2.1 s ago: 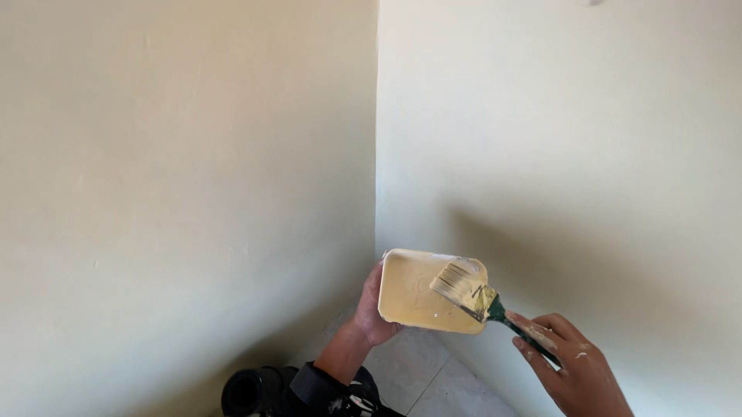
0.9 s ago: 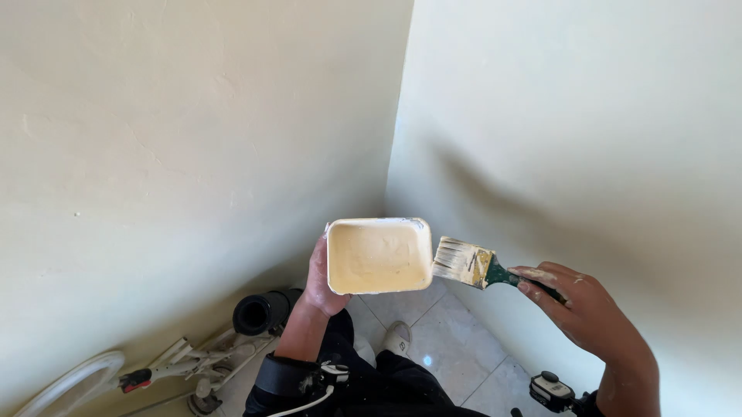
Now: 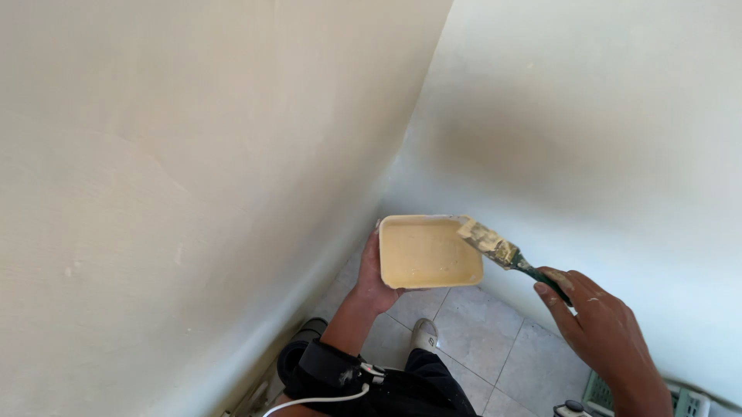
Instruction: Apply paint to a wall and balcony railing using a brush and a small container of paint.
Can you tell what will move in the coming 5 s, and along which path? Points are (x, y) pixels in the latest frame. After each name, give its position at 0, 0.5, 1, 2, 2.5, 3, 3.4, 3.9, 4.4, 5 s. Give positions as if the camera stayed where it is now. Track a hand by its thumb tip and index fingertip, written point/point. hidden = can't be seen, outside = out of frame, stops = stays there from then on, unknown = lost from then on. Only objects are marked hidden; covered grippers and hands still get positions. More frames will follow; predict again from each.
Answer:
yellow rectangular paint container: (430, 251) (439, 244) (439, 250) (439, 265) (428, 251) (438, 259) (416, 260) (431, 262) (406, 273) (407, 278)
green-handled paintbrush: (510, 257) (530, 281) (475, 300) (392, 182) (401, 186) (417, 144) (404, 194) (433, 131) (405, 170) (405, 171)
left hand: (375, 226)/(412, 226) (387, 204)/(426, 210) (386, 212)/(430, 219) (382, 230)/(419, 232) (369, 222)/(404, 212) (377, 229)/(416, 226) (357, 232)/(397, 228) (366, 229)/(409, 228) (346, 242)/(389, 239) (350, 241)/(393, 239)
right hand: (539, 288)/(545, 281) (560, 318)/(567, 304) (479, 279)/(468, 284) (384, 192)/(379, 194) (405, 222)/(393, 198) (406, 166)/(402, 159) (400, 198)/(397, 198) (418, 153)/(415, 149) (402, 178)/(395, 176) (398, 180)/(391, 180)

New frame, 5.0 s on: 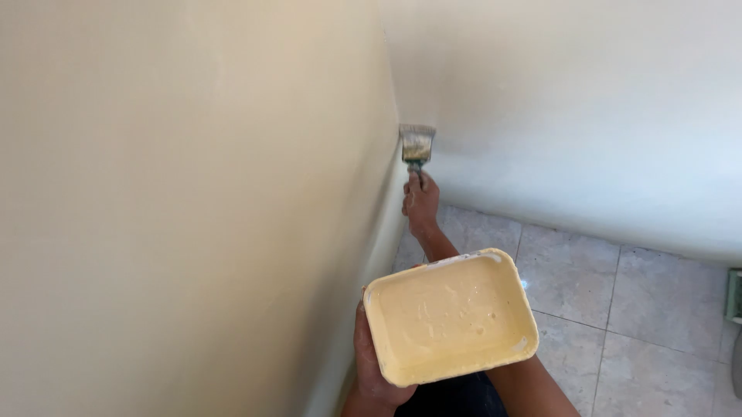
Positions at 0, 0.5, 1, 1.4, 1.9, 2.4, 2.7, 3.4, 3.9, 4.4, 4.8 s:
yellow rectangular paint container: (450, 317) (442, 312) (432, 306) (444, 279) (548, 343) outside outside outside outside (358, 408) outside
green-handled paintbrush: (416, 158) (426, 152) (438, 127) (447, 80) (458, 31) outside (409, 178) (467, 197) outside (523, 151) hidden
right hand: (411, 172)/(404, 174) (427, 163)/(418, 164) (437, 148)/(426, 151) (455, 102)/(439, 105) (462, 54)/(446, 56) outside (407, 132)/(400, 155) (482, 188)/(460, 183) outside (525, 167)/(516, 175) outside

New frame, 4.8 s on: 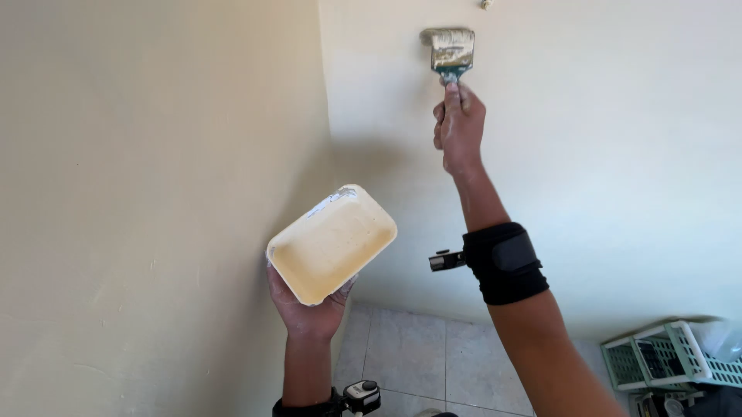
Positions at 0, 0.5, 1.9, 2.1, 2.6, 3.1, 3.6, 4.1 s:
yellow rectangular paint container: (332, 244) (345, 272) (368, 300) (405, 269) (497, 264) (508, 267) (487, 263) (439, 344)
green-handled paintbrush: (451, 67) (399, 208) (564, 373) (598, 371) (609, 290) (561, 268) (528, 247) (464, 299)
left hand: (268, 256)/(310, 229) (282, 275)/(324, 253) (320, 281)/(349, 277) (362, 247)/(390, 248) (460, 234)/(485, 242) (471, 233)/(495, 244) (445, 258)/(461, 252) (414, 367)/(415, 343)
right hand: (452, 91)/(436, 93) (401, 214)/(395, 218) (575, 391)/(567, 393) (605, 392)/(599, 407) (627, 308)/(618, 288) (597, 262)/(564, 264) (547, 234)/(539, 241) (478, 289)/(461, 289)

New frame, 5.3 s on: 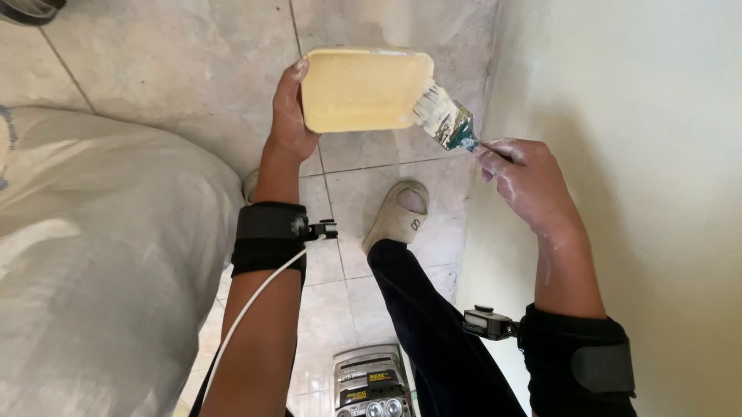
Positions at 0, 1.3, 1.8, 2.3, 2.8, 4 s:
yellow rectangular paint container: (366, 90) (369, 65) stops
green-handled paintbrush: (457, 131) (517, 112) (551, 111) (514, 74) (572, 36) (491, 74)
left hand: (300, 62)/(333, 60) (462, 89)/(454, 69) (445, 76)/(442, 51) (486, 151)/(469, 157) (461, 235)/(460, 234) (406, 316)/(431, 310)
right hand: (481, 155)/(476, 156) (509, 122)/(494, 126) (538, 119)/(522, 120) (509, 82)/(494, 87) (555, 49)/(530, 52) (491, 86)/(483, 87)

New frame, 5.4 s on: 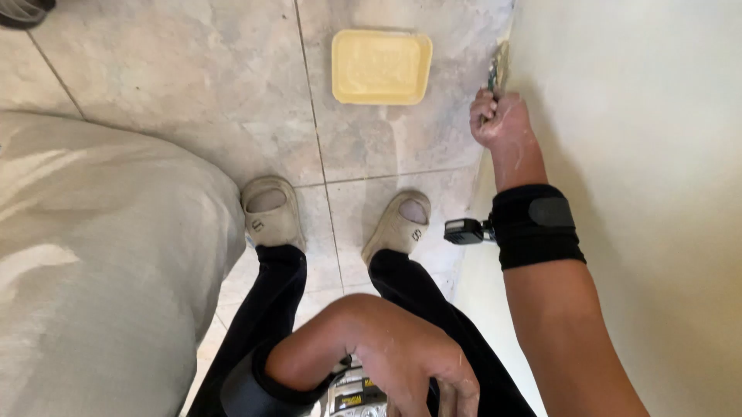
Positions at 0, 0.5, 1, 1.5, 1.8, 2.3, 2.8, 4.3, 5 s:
green-handled paintbrush: (495, 76) (490, 115) (527, 118) (552, 102) (519, 60) (576, 21) hidden hidden (479, 141)
left hand: outside outside outside outside outside outside/(484, 414) (437, 227)/(448, 192) (402, 95)/(393, 56) (383, 396)/(378, 345)
right hand: (496, 85)/(490, 88) (482, 124)/(477, 125) (518, 124)/(497, 126) (539, 106)/(523, 108) (516, 70)/(500, 76) (557, 23)/(538, 32) outside outside (477, 174)/(467, 166)

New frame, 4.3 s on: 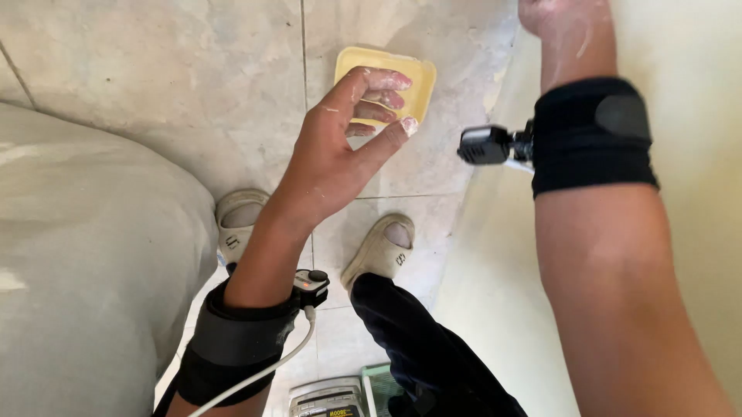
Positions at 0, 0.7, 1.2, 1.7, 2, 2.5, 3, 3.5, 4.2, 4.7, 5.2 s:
green-handled paintbrush: hidden (480, 186) hidden hidden hidden hidden hidden hidden hidden (499, 235) (412, 138)
left hand: (413, 134)/(407, 95) outside/(393, 414) unknown
right hand: outside (477, 217)/(464, 209) unknown

